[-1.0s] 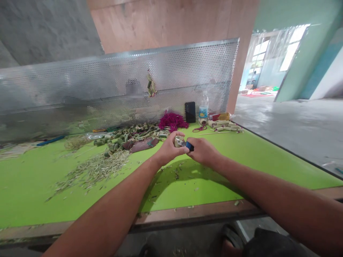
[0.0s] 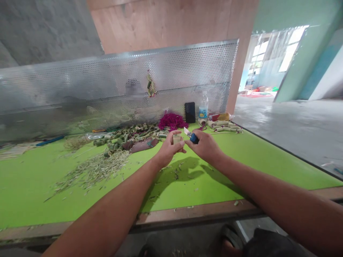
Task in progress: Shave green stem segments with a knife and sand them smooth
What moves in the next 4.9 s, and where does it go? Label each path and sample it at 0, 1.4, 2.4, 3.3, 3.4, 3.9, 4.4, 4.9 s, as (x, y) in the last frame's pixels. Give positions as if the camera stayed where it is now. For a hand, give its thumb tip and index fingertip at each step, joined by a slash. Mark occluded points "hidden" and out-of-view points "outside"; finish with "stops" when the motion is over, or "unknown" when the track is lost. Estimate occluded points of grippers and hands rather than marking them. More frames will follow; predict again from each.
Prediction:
blue and black utility knife: (195, 140) (192, 147) (193, 146) (193, 145) (194, 145) (207, 143) (199, 153) (208, 152)
short pale green stem segment: (177, 140) (179, 142) (179, 141) (180, 140) (180, 140) (176, 145) (179, 154) (184, 155)
left hand: (185, 143)/(181, 132) (190, 149)/(184, 139) (192, 148)/(184, 138) (193, 145)/(185, 135) (191, 145)/(184, 134) (181, 146)/(178, 148) (182, 149)/(183, 151) (186, 151)/(183, 157)
right hand: (187, 141)/(194, 142) (187, 149)/(190, 149) (188, 149)/(190, 149) (188, 147)/(192, 148) (189, 147)/(193, 148) (191, 142)/(192, 141) (191, 158)/(190, 158) (188, 157)/(192, 157)

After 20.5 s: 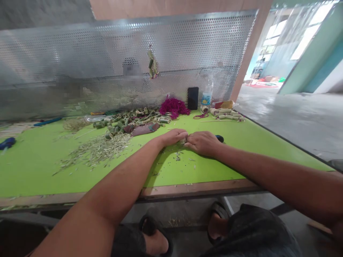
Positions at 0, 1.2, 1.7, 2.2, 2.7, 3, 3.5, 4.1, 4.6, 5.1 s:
blue and black utility knife: (208, 138) (210, 137) (212, 138) (211, 137) (211, 139) (212, 139) (212, 139) (222, 125) (220, 132) (208, 130)
short pale green stem segment: (183, 141) (184, 141) (184, 138) (185, 140) (184, 139) (184, 139) (184, 138) (175, 118) (176, 119) (180, 120)
left hand: (188, 134)/(185, 140) (189, 135)/(186, 140) (187, 133)/(188, 138) (188, 133)/(187, 139) (187, 131)/(187, 137) (187, 132)/(187, 138) (187, 132)/(187, 138) (177, 119)/(175, 115) (179, 120)/(177, 114) (185, 123)/(183, 116)
right hand: (186, 144)/(190, 144) (187, 139)/(191, 140) (188, 140)/(192, 140) (187, 138)/(193, 140) (186, 144)/(191, 145) (188, 136)/(195, 139) (187, 138)/(194, 141) (222, 103)/(219, 116) (203, 126)/(206, 126) (198, 126)/(201, 128)

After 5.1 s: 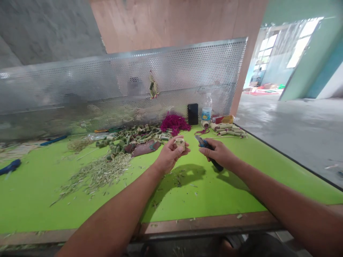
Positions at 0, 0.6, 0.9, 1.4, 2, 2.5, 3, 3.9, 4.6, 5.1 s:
blue and black utility knife: (210, 153) (206, 159) (210, 158) (207, 160) (209, 160) (208, 163) (208, 164) (209, 165) (210, 165) (212, 159)
short pale green stem segment: (180, 143) (189, 149) (189, 148) (190, 149) (189, 148) (188, 150) (189, 151) (189, 152) (190, 151) (184, 146)
left hand: (185, 148)/(183, 138) (195, 156)/(192, 143) (195, 156)/(191, 142) (197, 156)/(193, 144) (195, 154)/(193, 143) (193, 157)/(194, 144) (193, 158)/(195, 144) (195, 160)/(197, 146) (197, 157)/(197, 147) (186, 144)/(189, 144)
right hand: (198, 149)/(202, 150) (192, 158)/(200, 155) (197, 148)/(202, 149) (192, 155)/(198, 156) (196, 154)/(196, 154) (194, 160)/(195, 160) (194, 161)/(196, 161) (195, 160)/(196, 161) (198, 157)/(198, 158) (199, 142)/(203, 147)

